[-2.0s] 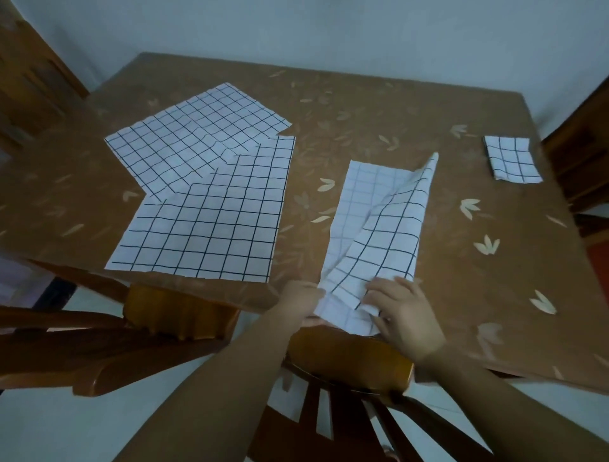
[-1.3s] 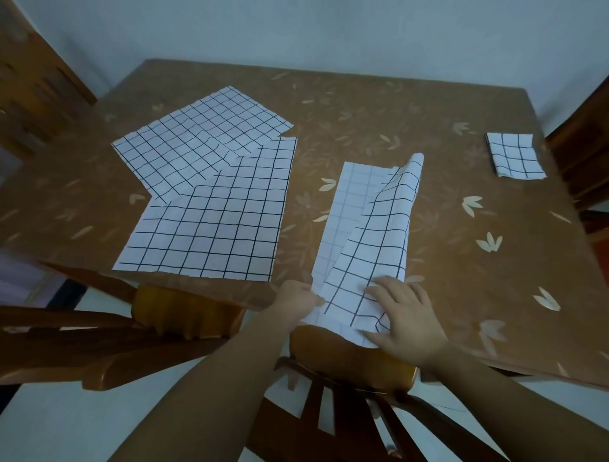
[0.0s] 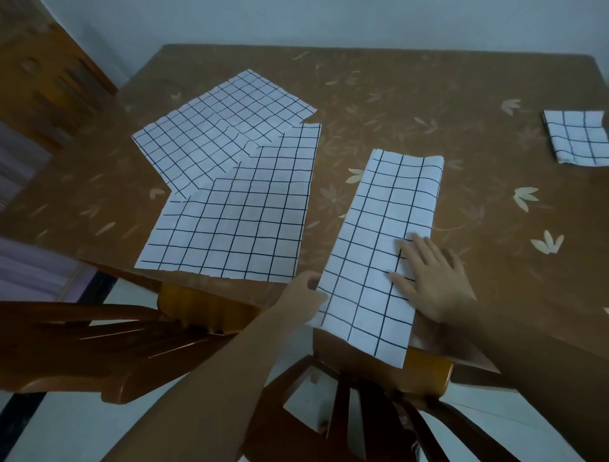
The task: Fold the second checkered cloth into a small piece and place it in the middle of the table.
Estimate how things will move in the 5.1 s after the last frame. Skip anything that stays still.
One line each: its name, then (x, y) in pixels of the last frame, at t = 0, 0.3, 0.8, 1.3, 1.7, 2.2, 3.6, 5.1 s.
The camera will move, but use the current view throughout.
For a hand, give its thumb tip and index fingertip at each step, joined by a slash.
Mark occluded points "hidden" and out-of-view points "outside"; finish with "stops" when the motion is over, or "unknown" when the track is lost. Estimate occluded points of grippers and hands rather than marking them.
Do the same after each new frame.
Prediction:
white checkered cloth: (381, 250) (386, 246) (407, 211) (469, 197) (445, 262) (447, 277) (447, 269) (445, 268)
left hand: (324, 292)/(325, 278) (326, 292)/(318, 269) (356, 232)/(357, 213) (388, 222)/(383, 228) (406, 282)/(394, 263) (395, 288)/(398, 257) (430, 291)/(419, 253) (455, 321)/(462, 311)
right hand: (391, 270)/(400, 237) (410, 233)/(416, 214) (411, 290)/(408, 251) (484, 234)/(500, 256) (482, 296)/(483, 283) (487, 309)/(494, 278) (457, 326)/(462, 285) (491, 353)/(493, 334)

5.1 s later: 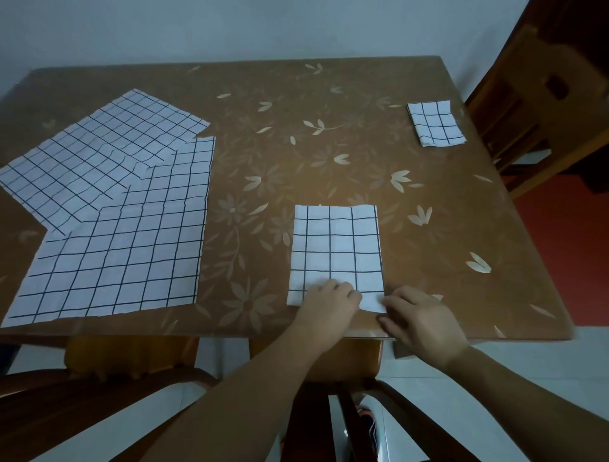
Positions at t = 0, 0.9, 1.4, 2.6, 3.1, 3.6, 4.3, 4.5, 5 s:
white checkered cloth: (336, 255) (360, 221) (343, 255) (359, 255) (338, 253) (340, 265) (351, 275) (334, 268) (318, 272)
left hand: (351, 302)/(357, 291) (275, 156)/(288, 188) (310, 215)/(308, 222) (340, 218)/(334, 236) (314, 244)/(315, 251) (317, 234)/(324, 244) (309, 258)/(304, 279) (293, 263)/(295, 275) (298, 298)/(289, 290)
right hand: (384, 324)/(383, 306) (390, 198)/(382, 201) (386, 222)/(397, 200) (364, 170)/(377, 194) (372, 218)/(371, 225) (375, 233)/(366, 234) (359, 206)/(355, 221) (370, 263)/(366, 267) (339, 281)/(341, 280)

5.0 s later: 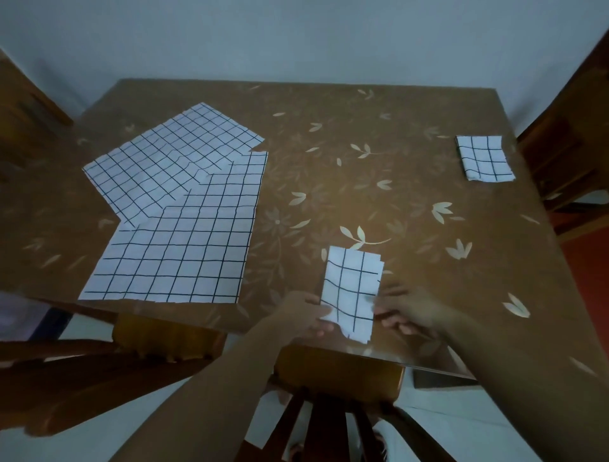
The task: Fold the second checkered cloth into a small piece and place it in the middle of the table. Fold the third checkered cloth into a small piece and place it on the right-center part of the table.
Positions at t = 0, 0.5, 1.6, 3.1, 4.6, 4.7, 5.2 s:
white checkered cloth: (351, 291) (360, 292) (398, 288) stops
white checkered cloth: (187, 236) (187, 236) (187, 236) (159, 237) (176, 257) (179, 268) (194, 258)
left hand: (331, 313)/(322, 305) (331, 307)/(324, 320) (113, 285)/(123, 259) (83, 270)/(90, 272) (101, 196)/(116, 206) (113, 203)/(122, 212) (120, 210)/(127, 223)
right hand: (372, 303)/(374, 302) (386, 284)/(381, 291) (169, 278)/(187, 253) (146, 290)/(153, 287) (135, 266)/(154, 244) (147, 269)/(166, 242) (193, 219)/(199, 224)

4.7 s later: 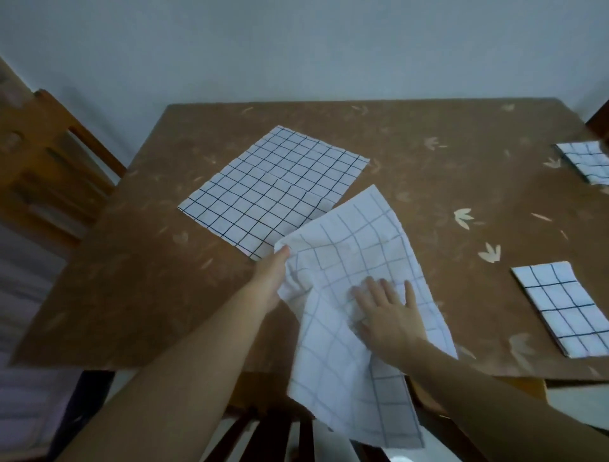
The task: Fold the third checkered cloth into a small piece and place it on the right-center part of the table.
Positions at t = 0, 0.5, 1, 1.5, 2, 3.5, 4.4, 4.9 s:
white checkered cloth: (357, 310) (355, 291) (347, 241) (350, 247) (351, 252) (364, 302) (347, 285) (342, 276)
left hand: (291, 248)/(291, 256) (278, 254)/(280, 266) (282, 246)/(284, 251) (303, 256)/(298, 232) (348, 343)/(340, 298) (320, 347)/(315, 351) (289, 269)/(291, 273) (291, 251)/(290, 252)
right hand: (353, 319)/(354, 284) (364, 254)/(364, 259) (343, 248)/(340, 230) (350, 277)/(357, 248) (364, 333)/(365, 289) (434, 341)/(434, 336) (410, 272)/(416, 281) (395, 258)/(390, 246)

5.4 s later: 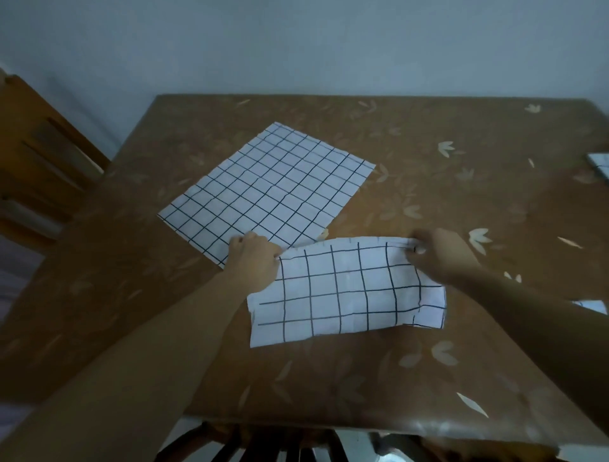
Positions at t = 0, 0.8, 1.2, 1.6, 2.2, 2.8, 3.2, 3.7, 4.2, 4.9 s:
white checkered cloth: (346, 289) (363, 280) (359, 287) (361, 293) (362, 291) (363, 287) (359, 288) (365, 288) (369, 290) (367, 299)
left hand: (275, 252)/(278, 252) (296, 307)/(292, 314) (284, 332)/(293, 328) (318, 347)/(315, 328) (332, 333)/(338, 312) (346, 310)/(337, 276) (341, 264)/(342, 239) (323, 253)/(306, 227) (383, 316)/(378, 285) (420, 365)/(406, 324)
right hand: (409, 248)/(413, 253) (453, 322)/(442, 314) (457, 333)/(447, 328) (421, 355)/(411, 317) (392, 353)/(390, 322) (338, 271)/(342, 247) (358, 255)/(359, 233) (400, 255)/(409, 233) (428, 286)/(445, 264) (448, 312)/(459, 322)

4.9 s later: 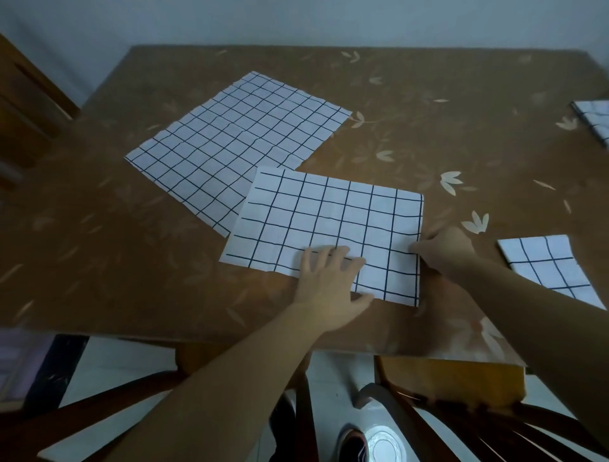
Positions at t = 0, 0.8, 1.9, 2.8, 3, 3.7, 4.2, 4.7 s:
white checkered cloth: (328, 233) (327, 233) (330, 235) (318, 228) (312, 234) (283, 239) (315, 210) (355, 219)
left hand: (372, 290)/(364, 255) (387, 277)/(385, 275) (379, 254)/(382, 242) (338, 231)/(342, 224) (294, 229)/(299, 213) (249, 228)/(263, 214) (268, 212)/(276, 222) (301, 208)/(297, 210)
right hand: (410, 248)/(420, 256) (425, 241)/(428, 247) (413, 200)/(418, 195) (375, 165)/(377, 174) (357, 173)/(355, 173) (332, 210)/(325, 209) (368, 181)/(363, 186) (425, 171)/(422, 150)

